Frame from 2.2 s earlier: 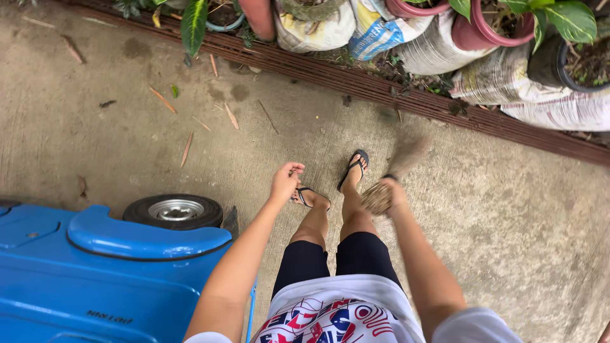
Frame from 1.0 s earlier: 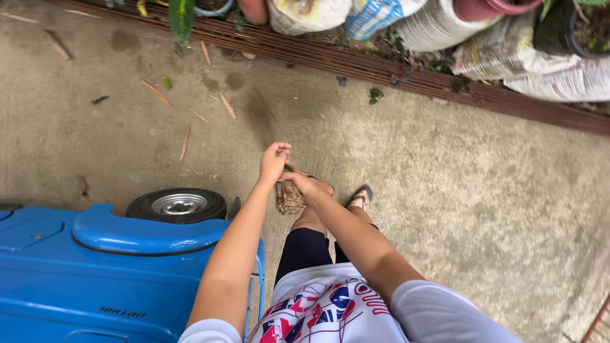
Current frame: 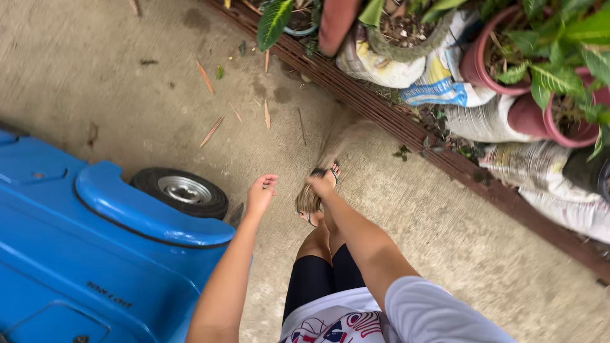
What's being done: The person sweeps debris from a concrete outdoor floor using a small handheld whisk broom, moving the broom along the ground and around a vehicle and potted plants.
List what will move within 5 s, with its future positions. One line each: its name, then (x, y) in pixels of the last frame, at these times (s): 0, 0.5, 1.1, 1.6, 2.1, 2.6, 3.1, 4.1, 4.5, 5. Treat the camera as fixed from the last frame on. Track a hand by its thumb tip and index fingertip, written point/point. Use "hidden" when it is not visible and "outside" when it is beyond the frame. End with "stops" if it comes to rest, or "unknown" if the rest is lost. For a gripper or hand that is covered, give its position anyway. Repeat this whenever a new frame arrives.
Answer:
stick whisk broom with black band: (321, 170) (306, 170) (220, 151) (151, 130) (183, 121) (123, 88) (124, 55) (41, 17) (103, 99) (10, 35)
left hand: (272, 186)/(275, 177) (259, 177)/(261, 172) (210, 196)/(211, 188) (185, 190)/(185, 182) (165, 167)/(168, 159) (165, 155)/(167, 148) (159, 137)/(160, 129) (127, 125)/(126, 119) (123, 122)/(123, 114) (103, 128)/(102, 122)
right hand: (305, 175)/(313, 169) (290, 179)/(294, 178) (210, 163)/(209, 171) (147, 113)/(141, 122) (171, 108)/(166, 113) (116, 90)/(117, 100) (113, 49)/(118, 62) (49, 15)/(71, 27) (94, 86)/(111, 98) (29, 44)/(37, 39)

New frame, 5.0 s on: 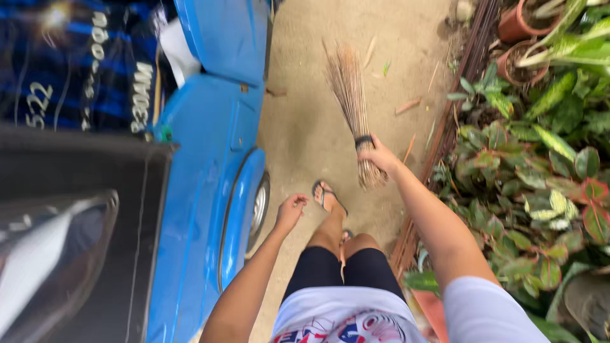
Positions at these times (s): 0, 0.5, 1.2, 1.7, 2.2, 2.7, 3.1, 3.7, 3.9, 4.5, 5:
stick whisk broom with black band: (358, 124) (309, 122) (394, 51) outside (376, 59) outside (433, 151) (433, 77) (458, 32) (461, 178) (454, 100)
left hand: (302, 204)/(306, 199) (311, 150)/(316, 147) (329, 108)/(335, 103) (370, 62)/(376, 59) (368, 61)/(373, 58) (382, 47)/(383, 65) (416, 69)/(404, 79) (377, 55)/(396, 55) (380, 49)/(397, 50) (405, 80)/(419, 90) (425, 66)/(440, 74)
right hand: (357, 152)/(361, 136) (341, 130)/(317, 124) (431, 73)/(412, 59) outside (401, 54)/(385, 60) (457, 20)/(467, 7) (425, 152)/(414, 162) (435, 65)/(421, 68) (453, 48)/(432, 48) (472, 169)/(461, 164) (441, 103)/(427, 101)

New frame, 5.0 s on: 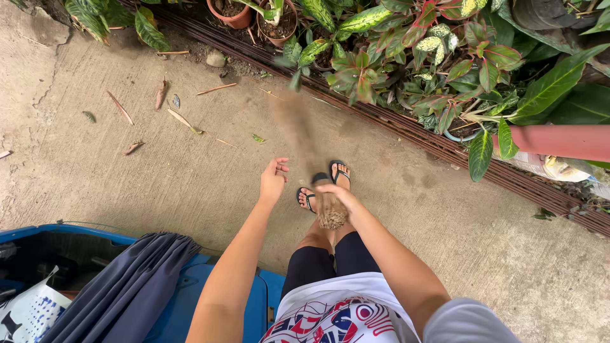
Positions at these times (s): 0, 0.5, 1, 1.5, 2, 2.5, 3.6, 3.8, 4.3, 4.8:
stick whisk broom with black band: (315, 167) (338, 147) (376, 152) (318, 166) (357, 168) (234, 155) (213, 80) (186, 66) (191, 93) (157, 107)
left hand: (278, 176)/(286, 161) (286, 168)/(294, 157) (289, 172)/(297, 159) (285, 172)/(293, 159) (265, 181)/(272, 171) (231, 197)/(235, 184) (210, 174)/(210, 160) (208, 155)/(206, 142) (199, 141)/(195, 127) (211, 160)/(206, 148)
right hand: (317, 186)/(311, 189) (335, 159)/(332, 166) (362, 164)/(362, 168) (328, 190)/(331, 182) (349, 159)/(338, 159) (245, 175)/(247, 179) (204, 96)/(220, 94) (189, 78)/(200, 86) (193, 102)/(202, 108) (175, 116)/(182, 117)

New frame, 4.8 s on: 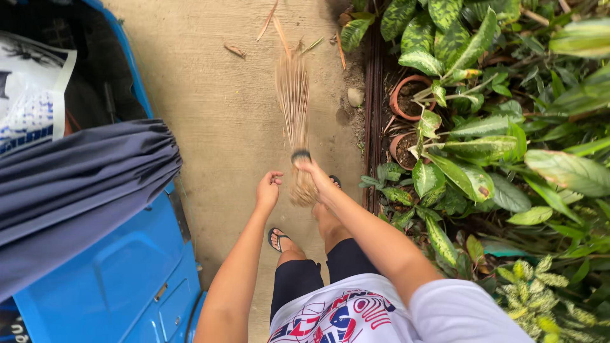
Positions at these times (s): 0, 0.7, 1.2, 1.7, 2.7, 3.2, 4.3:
stick whisk broom with black band: (298, 138) (287, 103) (306, 129) (293, 78) outside outside outside
left hand: (272, 188)/(280, 176) (255, 199)/(259, 188) (255, 185)/(259, 174) (252, 142)/(259, 131) (215, 88)/(224, 78) (213, 39)/(220, 29) (201, 43)/(204, 35)
right hand: (299, 164)/(300, 159) (302, 117)/(305, 124) (310, 103)/(308, 115) (293, 95)/(294, 95) outside/(222, 5) outside outside

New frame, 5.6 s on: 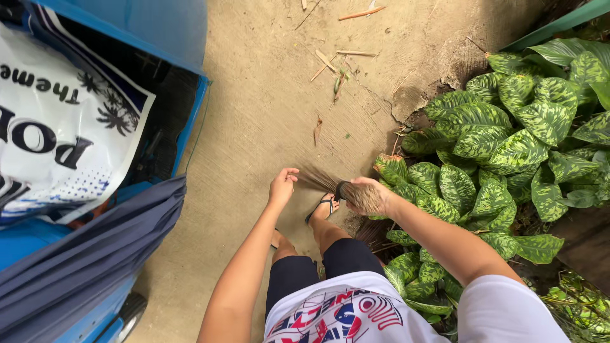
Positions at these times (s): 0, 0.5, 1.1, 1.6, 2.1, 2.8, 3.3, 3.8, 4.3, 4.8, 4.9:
stick whisk broom with black band: (335, 188) (382, 97) (377, 139) (398, 120) (373, 61) (441, 8) outside outside outside outside outside
left hand: (289, 178)/(297, 172) (301, 176)/(309, 171) (327, 139)/(334, 138) (325, 111)/(333, 110) (309, 93)/(317, 92) (334, 56)/(343, 53) outside outside (371, 6)/(376, 1) (352, 41)/(355, 34) (354, 44)/(357, 37)
right hand: (353, 176)/(348, 184) (386, 132)/(383, 127) (377, 144)/(366, 147) (387, 115)/(376, 118) (363, 63)/(352, 69) (428, 14)/(431, 22) outside outside outside outside outside

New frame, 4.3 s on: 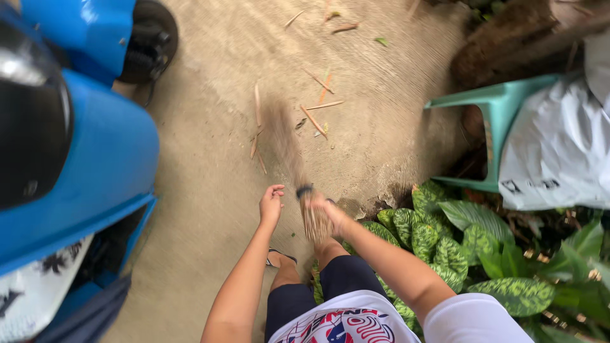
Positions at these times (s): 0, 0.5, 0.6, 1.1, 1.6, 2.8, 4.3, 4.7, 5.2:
stick whisk broom with black band: (298, 176) (272, 182) (271, 141) (291, 205) (277, 134) (301, 59) (463, 170) (442, 150) (436, 146)
left hand: (277, 194)/(283, 188) (261, 216)/(265, 209) (263, 218)/(267, 211) (258, 212)/(264, 205) (258, 212)/(264, 205) (244, 126)/(254, 123) (359, 136)/(367, 137) (407, 129)/(414, 132) (388, 106)/(396, 109)
right hand: (309, 203)/(305, 204) (281, 169)/(279, 176) (279, 138)/(278, 146) (306, 196)/(305, 202) (292, 151)/(291, 155) (311, 70)/(308, 83) (451, 167)/(462, 171) (438, 155)/(436, 157) (426, 143)/(429, 149)

